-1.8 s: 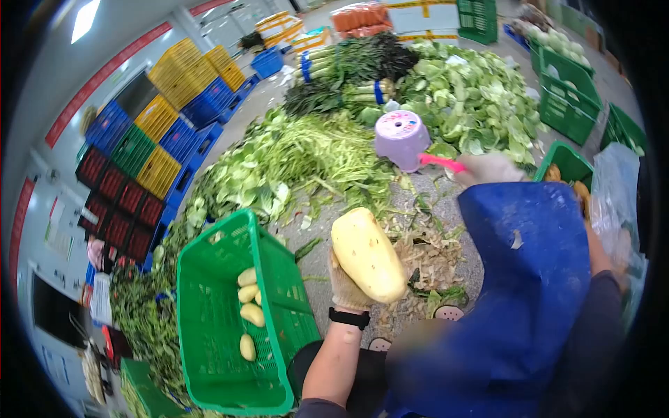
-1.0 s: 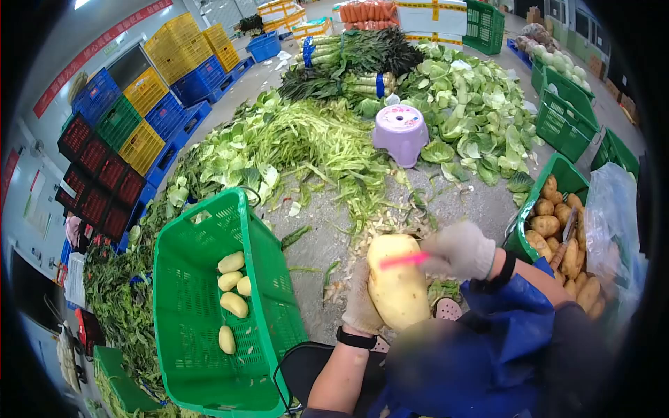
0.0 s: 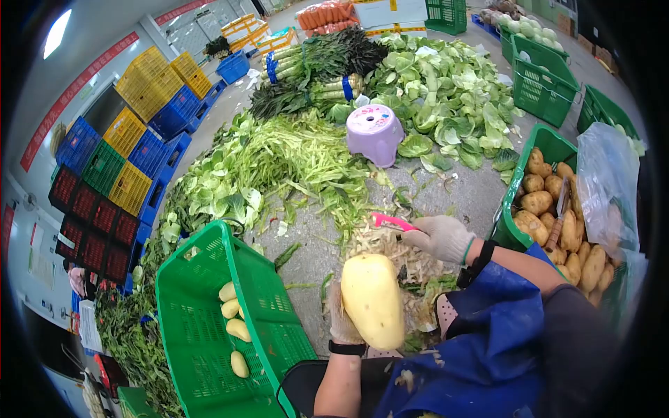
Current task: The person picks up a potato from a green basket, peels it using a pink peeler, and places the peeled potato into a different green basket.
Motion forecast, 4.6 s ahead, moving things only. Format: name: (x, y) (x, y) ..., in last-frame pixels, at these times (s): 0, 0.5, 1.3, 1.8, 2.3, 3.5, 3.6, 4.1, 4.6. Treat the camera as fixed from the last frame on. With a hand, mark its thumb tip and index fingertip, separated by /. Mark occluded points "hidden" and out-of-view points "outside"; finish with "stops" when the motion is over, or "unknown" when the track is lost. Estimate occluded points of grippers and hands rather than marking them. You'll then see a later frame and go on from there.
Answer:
large peeled potato: (372, 301) (287, 291) hidden hidden hidden hidden hidden hidden hidden
pink peeler: (395, 223) (408, 217) (491, 144) (572, 211) (542, 216) (539, 181) (552, 191) (574, 243) (574, 243)
oblong potato with a dark gash: hidden hidden hidden hidden hidden (529, 257) (509, 257) (442, 272) (387, 272)
wooden-handled knife: (559, 212) (559, 212) (559, 212) (559, 212) (559, 212) (559, 212) (559, 212) (562, 199) (423, 228)
left hand: (333, 285)/(367, 269) (251, 303)/(269, 273) (318, 274)/(324, 277) (352, 269)/(359, 280) (404, 259)/(407, 262) (508, 228)/(519, 239) (487, 247)/(505, 244) (422, 276)/(434, 258) (353, 260)/(385, 245)
right hand: (403, 245)/(416, 242) (410, 243)/(420, 246) (528, 168)/(525, 170) (581, 220)/(580, 223) (566, 227)/(566, 219) (582, 207)/(569, 220) (581, 207)/(577, 219) (550, 229)/(562, 206) (476, 245)/(467, 231)

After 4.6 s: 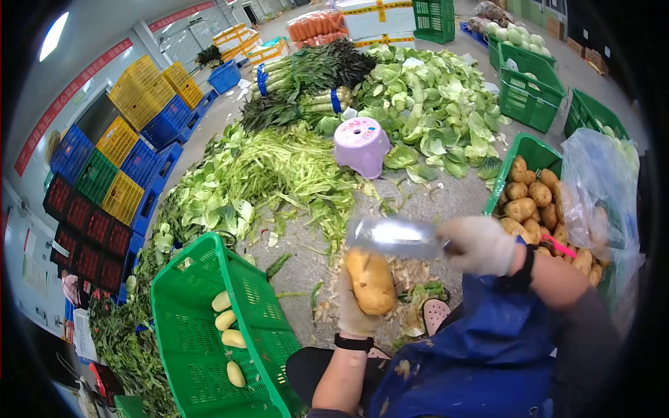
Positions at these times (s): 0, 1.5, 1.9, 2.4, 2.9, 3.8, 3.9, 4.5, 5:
oblong potato with a dark gash: (370, 280) (358, 301) (357, 303) (358, 302) (358, 303) (358, 306) (358, 304) (355, 305) (362, 304)
wooden-handled knife: (402, 239) (361, 264) (354, 294) (369, 253) (359, 262) (363, 266) (370, 252) (379, 247) (384, 231)
left hand: (338, 270)/(368, 255) (330, 294)/(355, 279) (329, 294)/(351, 280) (332, 294)/(355, 281) (333, 293)/(355, 279) (329, 295)/(356, 283) (333, 297)/(357, 285) (327, 298)/(352, 284) (328, 300)/(362, 286)
right hand: (451, 255)/(443, 242) (403, 262)/(400, 257) (392, 269)/(384, 265) (402, 261)/(398, 255) (403, 262)/(403, 256) (398, 271)/(392, 265) (404, 262)/(402, 258) (408, 261)/(408, 256) (415, 255)/(416, 249)

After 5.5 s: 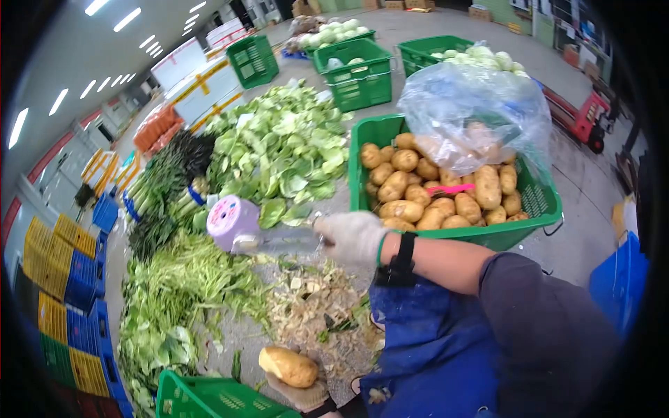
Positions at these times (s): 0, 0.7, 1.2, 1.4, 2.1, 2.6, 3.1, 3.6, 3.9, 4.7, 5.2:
pink peeler: (450, 189) (450, 189) (439, 182) (418, 147) (261, 374) (270, 360) (279, 366) (269, 345) (272, 360) (286, 364) (273, 342)
wooden-handled knife: (286, 242) (405, 209) stops
left hand: (263, 376)/(277, 355) (273, 368)/(291, 350) (270, 378)/(284, 359) (266, 380)/(278, 358) (256, 381)/(266, 359) (267, 374)/(281, 354) (267, 377)/(279, 355) (269, 376)/(284, 354) (276, 370)/(288, 349) (266, 378)/(278, 355) (274, 374)/(283, 354)
right hand: (330, 245)/(327, 237) (430, 184)/(433, 180) (448, 181)/(451, 180) (432, 154)/(434, 151) (289, 350)/(294, 347) (298, 348)/(287, 343) (302, 357)/(304, 347) (292, 334)/(296, 326) (293, 345)/(294, 338) (307, 357)/(306, 347) (298, 341)/(304, 329)

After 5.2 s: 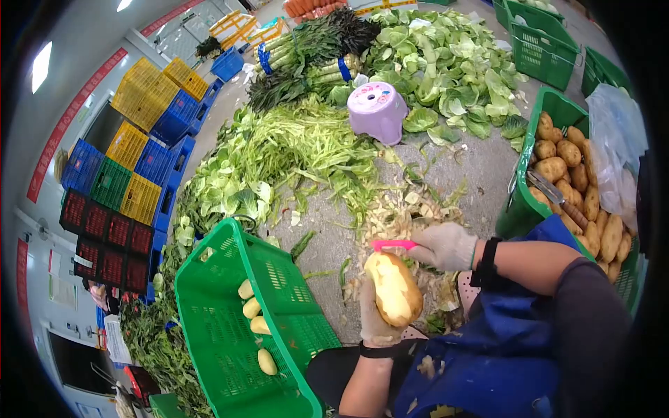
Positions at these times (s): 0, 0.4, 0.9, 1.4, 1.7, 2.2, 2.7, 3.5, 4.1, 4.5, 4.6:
pink peeler: (394, 245) (394, 276) (392, 275) (394, 269) (396, 273) (394, 246) (395, 241) (399, 279) (397, 243) (397, 263) (396, 243)
left hand: (366, 279)/(386, 264) (380, 282)/(381, 262) (360, 279)/(384, 263) (350, 282)/(382, 265) (355, 280)/(385, 264) (354, 281)/(391, 264) (362, 284)/(392, 267) (346, 283)/(377, 263) (361, 281)/(390, 263) (352, 282)/(379, 263) (347, 280)/(377, 259)
right hand: (411, 258)/(422, 249) (412, 268)/(417, 259) (409, 280)/(415, 271) (409, 277)/(416, 266) (411, 280)/(417, 269) (408, 258)/(419, 253) (408, 260)/(414, 253) (410, 285)/(419, 274) (411, 259)/(421, 254) (409, 278)/(417, 265) (409, 255)/(420, 248)

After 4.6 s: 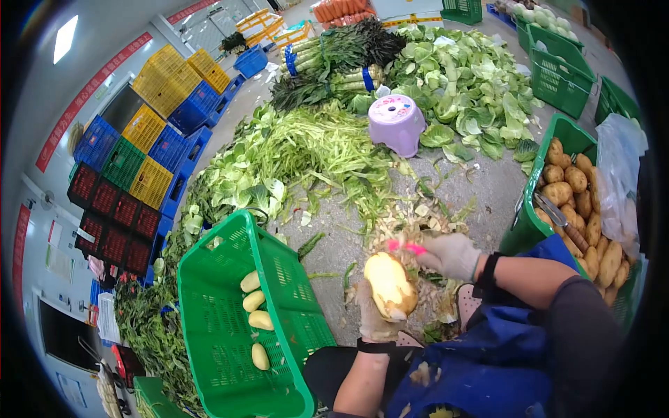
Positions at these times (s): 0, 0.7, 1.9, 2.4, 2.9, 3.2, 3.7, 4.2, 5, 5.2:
pink peeler: (407, 248) (409, 294) (409, 243) (411, 242) (405, 249) (403, 281) (406, 275) (404, 247) (409, 245) (410, 243)
left hand: (357, 278)/(387, 261) (361, 276)/(384, 260) (397, 290)/(387, 261) (406, 291)/(384, 263) (362, 281)/(392, 268) (358, 281)/(390, 268) (360, 280)/(390, 267) (371, 280)/(395, 268) (398, 295)/(379, 265) (399, 294)/(378, 266)
right hand: (418, 260)/(428, 255) (416, 288)/(424, 276) (422, 263)/(430, 257) (426, 257)/(436, 253) (419, 264)/(429, 261) (416, 289)/(428, 281) (417, 283)/(430, 274) (418, 269)/(429, 263) (424, 260)/(433, 255) (424, 262)/(435, 255)

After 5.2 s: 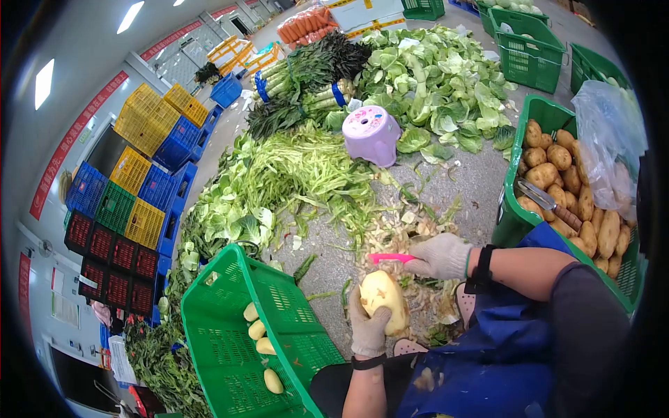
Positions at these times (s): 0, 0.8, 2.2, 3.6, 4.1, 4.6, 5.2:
pink peeler: (391, 257) (391, 256) (388, 265) (388, 264) (390, 274) (391, 281) (396, 303)
left hand: (388, 308)/(364, 284) (359, 303)/(380, 284) (349, 298)/(374, 281) (379, 317)/(378, 284) (400, 316)/(370, 284) (381, 312)/(371, 285) (348, 300)/(373, 282)
right hand: (407, 274)/(418, 265) (403, 272)/(414, 267) (400, 278)/(409, 267) (405, 274)/(414, 267) (405, 277)/(407, 271) (406, 295)/(416, 283) (404, 297)/(408, 282)

